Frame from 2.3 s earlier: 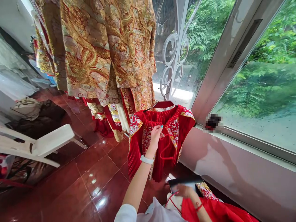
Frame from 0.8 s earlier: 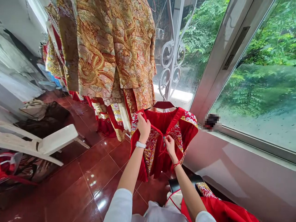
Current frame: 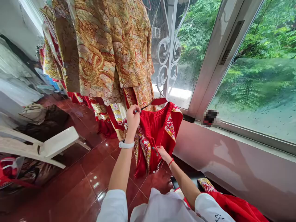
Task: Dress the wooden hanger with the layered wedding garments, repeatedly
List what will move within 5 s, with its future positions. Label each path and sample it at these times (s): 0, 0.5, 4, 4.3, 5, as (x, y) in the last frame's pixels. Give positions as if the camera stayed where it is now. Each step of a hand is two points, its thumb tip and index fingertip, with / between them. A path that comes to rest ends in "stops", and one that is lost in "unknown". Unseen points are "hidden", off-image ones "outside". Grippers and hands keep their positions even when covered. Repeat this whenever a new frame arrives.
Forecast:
red embroidered drawstring skirt: (155, 136) (151, 152) (163, 182) (161, 178) (168, 170)
right hand: (151, 146)/(157, 150) (188, 139)/(191, 146) (179, 177)/(180, 176) (175, 168)/(179, 169) (179, 151)/(183, 151)

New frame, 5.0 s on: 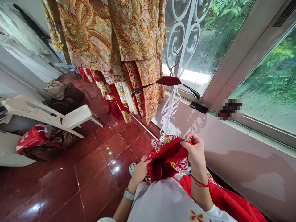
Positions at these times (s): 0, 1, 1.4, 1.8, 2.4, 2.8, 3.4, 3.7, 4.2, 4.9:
red embroidered drawstring skirt: (167, 158) (154, 131) (154, 120) (161, 124) (175, 126) (175, 122) (172, 117) (171, 117) (167, 120) (169, 118)
left hand: (144, 167)/(152, 161) (126, 106)/(132, 101) (125, 92)/(133, 92) (150, 92)/(151, 91) (150, 95)/(155, 93) (153, 95)/(157, 96) (148, 94)/(153, 92) (150, 94)/(152, 92) (151, 95)/(153, 92) (154, 98)/(155, 94)
right hand: (182, 142)/(188, 143) (183, 99)/(188, 81) (183, 100)/(182, 89) (185, 104)/(184, 88) (211, 99)/(215, 88) (211, 94)/(215, 86) (214, 88)/(212, 80) (215, 86)/(215, 78) (187, 95)/(189, 79) (209, 82)/(201, 77)

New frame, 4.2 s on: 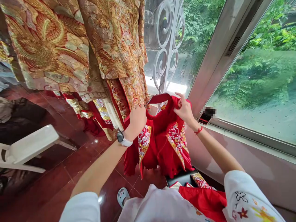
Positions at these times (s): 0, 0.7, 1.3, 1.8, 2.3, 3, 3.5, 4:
red embroidered drawstring skirt: (160, 137) (162, 135) (156, 134) (151, 137) (152, 137) (152, 137) (153, 139) (153, 140)
left hand: (140, 113)/(142, 109) (143, 115)/(144, 110) (144, 148)/(142, 140) (154, 167)/(154, 160) (145, 170)/(147, 169) (157, 174)/(158, 168) (157, 177)/(156, 171) (158, 177)/(161, 173)
right hand: (175, 109)/(174, 94) (192, 97)/(185, 93) (155, 145)/(152, 139) (155, 163)/(154, 164) (156, 165)/(154, 165) (158, 170)/(156, 168) (158, 175)/(155, 174) (163, 172)/(158, 161)

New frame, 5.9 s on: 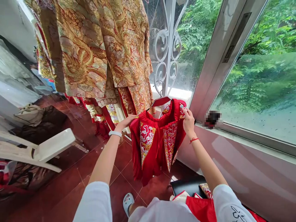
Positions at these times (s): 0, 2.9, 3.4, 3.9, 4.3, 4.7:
red embroidered drawstring skirt: (157, 139) (147, 138) (152, 142) (158, 135) (160, 134) (155, 135)
right hand: (186, 119)/(181, 108) (150, 118)/(156, 122) (152, 125)/(160, 129) (160, 118)/(165, 123) (159, 127)/(165, 131) unknown

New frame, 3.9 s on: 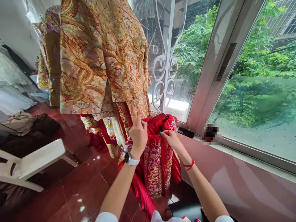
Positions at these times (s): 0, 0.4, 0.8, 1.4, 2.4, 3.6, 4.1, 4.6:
left hand: (141, 122)/(143, 116) (140, 135)/(141, 128) (160, 160)/(157, 155) (156, 168)/(155, 176) (160, 170)/(160, 182) (163, 167)/(163, 175) (144, 161)/(145, 159) (135, 138)/(134, 137)
right hand: (158, 134)/(163, 140) (157, 143)/(162, 148) unknown

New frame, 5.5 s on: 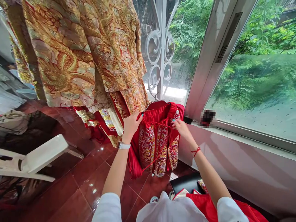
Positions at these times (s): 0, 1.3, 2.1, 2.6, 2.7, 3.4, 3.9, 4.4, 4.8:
red embroidered drawstring skirt: (155, 137) (160, 136) (154, 135) (154, 140) (153, 140) (151, 144) (151, 141) (151, 139) (152, 134)
left hand: (142, 115)/(140, 113) (139, 114)/(139, 110) (158, 145)/(158, 143) (155, 152)/(156, 147) (159, 154)/(159, 151) (161, 165)/(164, 172) (154, 166)/(157, 173) unknown
right hand: (171, 121)/(171, 125) (183, 106)/(183, 105) (161, 132)/(165, 138) (160, 137)/(162, 143) (160, 136)/(159, 143) (153, 125)/(149, 135) (146, 118)/(142, 116) (163, 140)/(157, 139) (150, 143)/(143, 138)

